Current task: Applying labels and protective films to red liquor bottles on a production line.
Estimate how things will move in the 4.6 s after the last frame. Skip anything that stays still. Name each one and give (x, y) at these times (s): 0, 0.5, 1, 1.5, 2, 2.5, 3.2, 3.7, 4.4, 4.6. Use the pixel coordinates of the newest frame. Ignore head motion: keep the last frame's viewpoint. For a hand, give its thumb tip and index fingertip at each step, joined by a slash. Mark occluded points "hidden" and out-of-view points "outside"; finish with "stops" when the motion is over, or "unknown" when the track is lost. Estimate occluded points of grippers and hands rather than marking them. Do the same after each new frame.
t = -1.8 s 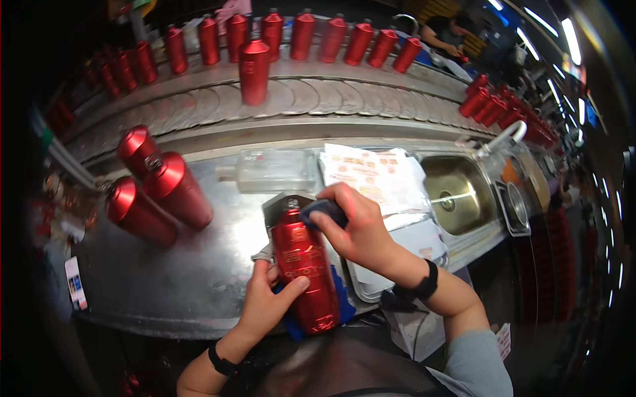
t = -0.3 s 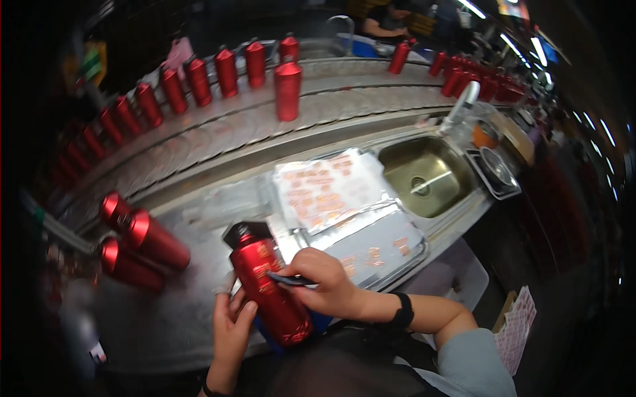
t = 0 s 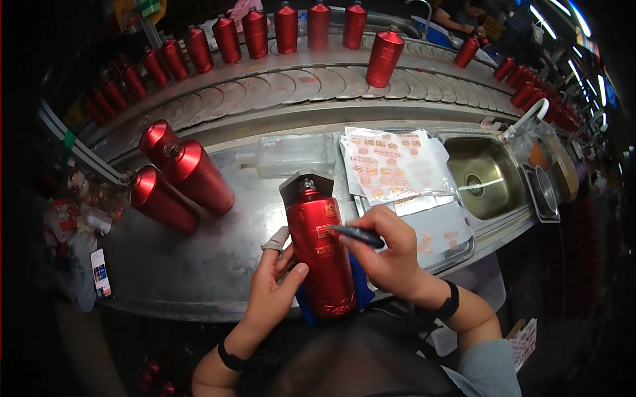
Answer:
dark blue squeegee card: (358, 235) (313, 240) (349, 239) (369, 242) (374, 273) (356, 281) (372, 277) (363, 282) (370, 277) (368, 250)
left hand: (304, 267)/(287, 228) (285, 246)/(288, 222) (304, 247)/(297, 223) (301, 250)/(283, 221) (328, 253)/(327, 225) (322, 289)/(324, 263) (331, 284)/(331, 263) (300, 284)/(300, 257) (333, 266)/(329, 244) (306, 263)/(309, 239)
right hand: (346, 238)/(352, 228) (327, 263)/(314, 251) (343, 233)/(354, 222) (363, 230)/(373, 227) (362, 245)/(355, 242) (330, 237)/(344, 238) (347, 252)/(354, 236) (336, 245)/(350, 237) (345, 248)/(352, 240) (366, 236)/(364, 225)

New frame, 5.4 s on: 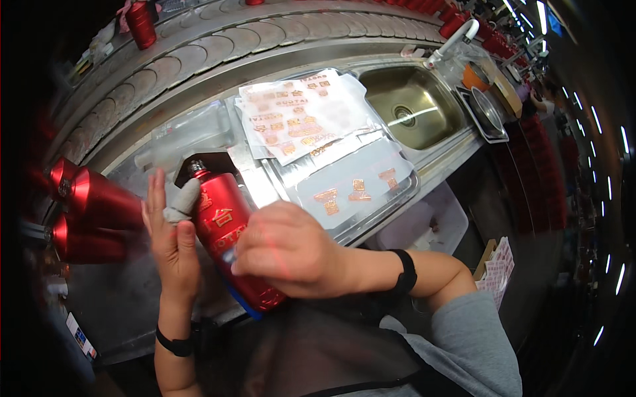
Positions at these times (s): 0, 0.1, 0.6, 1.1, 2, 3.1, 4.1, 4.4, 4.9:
dark blue squeegee card: (231, 257) (245, 252) (312, 213) (351, 191) (304, 299) (306, 285) (285, 258) (294, 267) hidden
small square gold decal: (328, 201) (328, 201) (329, 204) (327, 185) (256, 283) (261, 269) stops
left hand: (187, 218)/(188, 182) (176, 231)/(175, 197) (193, 259)/(187, 227) (198, 264)/(189, 234) (243, 288)/(213, 246) (260, 288)/(202, 240) (256, 282)/(205, 237) (262, 292)/(208, 238) (262, 286)/(207, 238)
right hand: (256, 269)/(242, 265) (273, 264)/(257, 261) (325, 192)/(325, 172) (322, 179)/(327, 170) (271, 293)/(279, 287) (265, 285)/(285, 254) (247, 265)/(275, 243) (260, 279)/(282, 246) (251, 269)/(280, 243)

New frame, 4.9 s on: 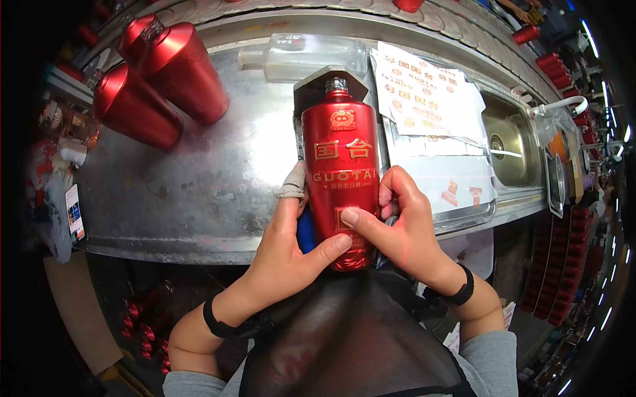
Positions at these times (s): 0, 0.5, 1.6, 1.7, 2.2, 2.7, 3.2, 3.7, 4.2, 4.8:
red bottle with gold lettering: (342, 179) (343, 179) (346, 176) (347, 176) (343, 177) (348, 178) (346, 178) (345, 178) (340, 179) (347, 193)
dark blue squeegee card: hidden hidden hidden hidden (380, 222) (413, 202) (374, 259) (399, 237) (409, 233) (332, 285)
left hand: (350, 239)/(305, 162) (342, 226)/(307, 155) (337, 236)/(304, 164) (338, 237)/(304, 163) (338, 244)/(303, 169) (339, 243)/(306, 166) (346, 248)/(359, 214) (315, 267)/(316, 233) (343, 231)/(353, 204) (282, 261)/(288, 222)
right hand: (346, 215)/(387, 203) (364, 206)/(387, 205) (362, 235)/(386, 214) (362, 235)/(386, 213) (370, 224)/(381, 204) (401, 201)/(409, 186) (391, 277)/(384, 271) (396, 226)/(407, 217) (405, 224)/(418, 213) (356, 298)/(335, 292)

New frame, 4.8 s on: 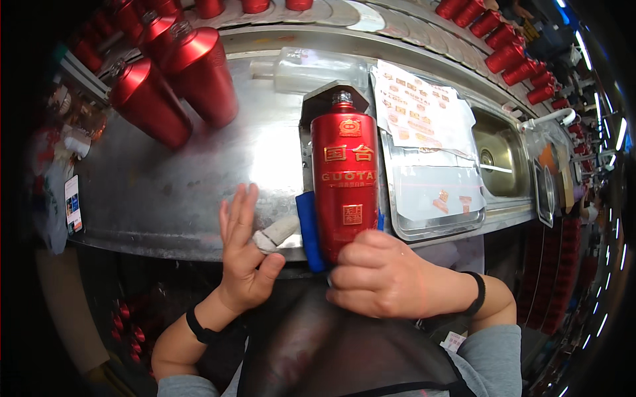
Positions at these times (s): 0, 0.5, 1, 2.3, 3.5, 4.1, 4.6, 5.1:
red bottle with gold lettering: (346, 181) (346, 181) (363, 195) (197, 379) hidden hidden hidden hidden
dark blue squeegee card: (331, 279) (426, 213) hidden hidden hidden (463, 37) (461, 30) (514, 67)
small square gold decal: (352, 214) (371, 208) (386, 202) hidden hidden hidden hidden hidden
left hand: (284, 256)/(289, 221) (340, 232)/(351, 196) (370, 94)/(376, 118) (190, 382)/(194, 385) (184, 146)/(134, 100) (216, 81)/(155, 55) (216, 89)/(154, 64) (232, 109)/(139, 70)
right hand: (353, 292)/(334, 284) (417, 207)/(426, 201) (404, 242)/(413, 204) (370, 131)/(350, 97) (406, 247)/(417, 211) outside/(478, 2) outside/(479, 7) (484, 18)/outside

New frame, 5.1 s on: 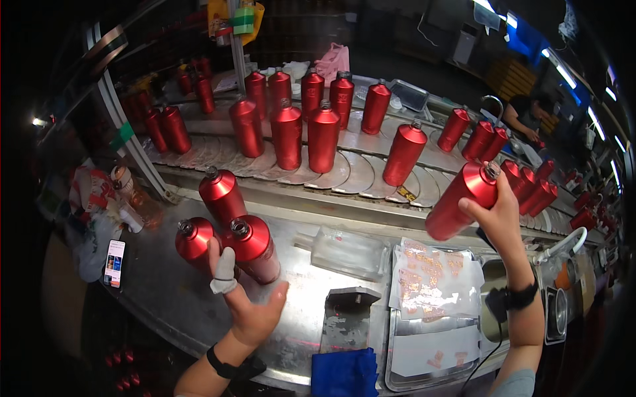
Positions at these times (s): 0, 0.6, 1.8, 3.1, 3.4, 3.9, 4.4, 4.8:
dark blue squeegee card: (485, 236) hidden hidden (438, 176) (437, 224) (409, 178) (393, 155) (411, 165)
plain red bottle: (462, 200) (177, 294) (158, 236) stops
plain red bottle: (323, 139) (323, 139) (302, 237) (135, 269) (124, 262) stops
plain red bottle: (246, 127) (246, 127) (246, 127) (425, 162) (391, 190) (176, 307) (159, 289) (154, 285)
plain red bottle: (156, 129) (156, 129) (156, 129) (156, 129) (156, 129) (156, 129) (362, 149) (386, 154)
left hand: (283, 284)/(225, 248) (204, 316)/(148, 274) (232, 326)/(165, 266) (151, 272)/(125, 272) (161, 302)/(114, 274) (207, 327)/(146, 289) (180, 293)/(134, 281) (179, 291)/(134, 283)
right hand: (463, 203)/(487, 166) (366, 199)/(383, 162) (305, 281)/(306, 183) (424, 149)/(451, 143) (399, 192)/(419, 147) (297, 260)/(304, 194) (367, 130)/(398, 117) (389, 139)/(414, 127)

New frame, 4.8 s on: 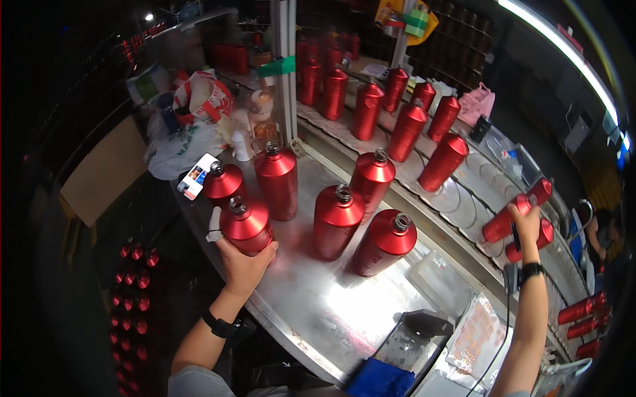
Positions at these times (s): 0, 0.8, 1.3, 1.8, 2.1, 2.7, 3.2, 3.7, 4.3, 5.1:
dark blue squeegee card: (516, 236) (463, 259) (402, 278) (417, 366) outside hidden hidden (472, 364) (483, 379) (499, 387)
plain red bottle: (384, 242) (384, 242) (382, 247) (421, 335) outside (412, 379) (419, 371) stops
plain red bottle: (507, 218) (348, 354) (270, 268) (281, 269) stops
clear film with gold lettering: hidden hidden hidden hidden hidden (503, 332) (503, 332) (503, 332) (499, 347) (506, 368)
left hand: (271, 246)/(223, 215) (358, 377)/(344, 301) (295, 285)/(244, 247) (278, 340)/(239, 281) (393, 385)/(419, 372) (429, 365)/(412, 345) (417, 376)/(421, 334) (411, 376)/(411, 337) (411, 373)/(404, 345) (423, 367)/(416, 335)
right hand: (512, 206)/(532, 205) (346, 388)/(378, 298) (370, 253)/(407, 212) (409, 354)/(443, 283) outside/(417, 368) outside/(434, 370) (418, 387)/(429, 360) (483, 344)/(486, 337) (498, 360)/(499, 359) (511, 369)/(512, 371)

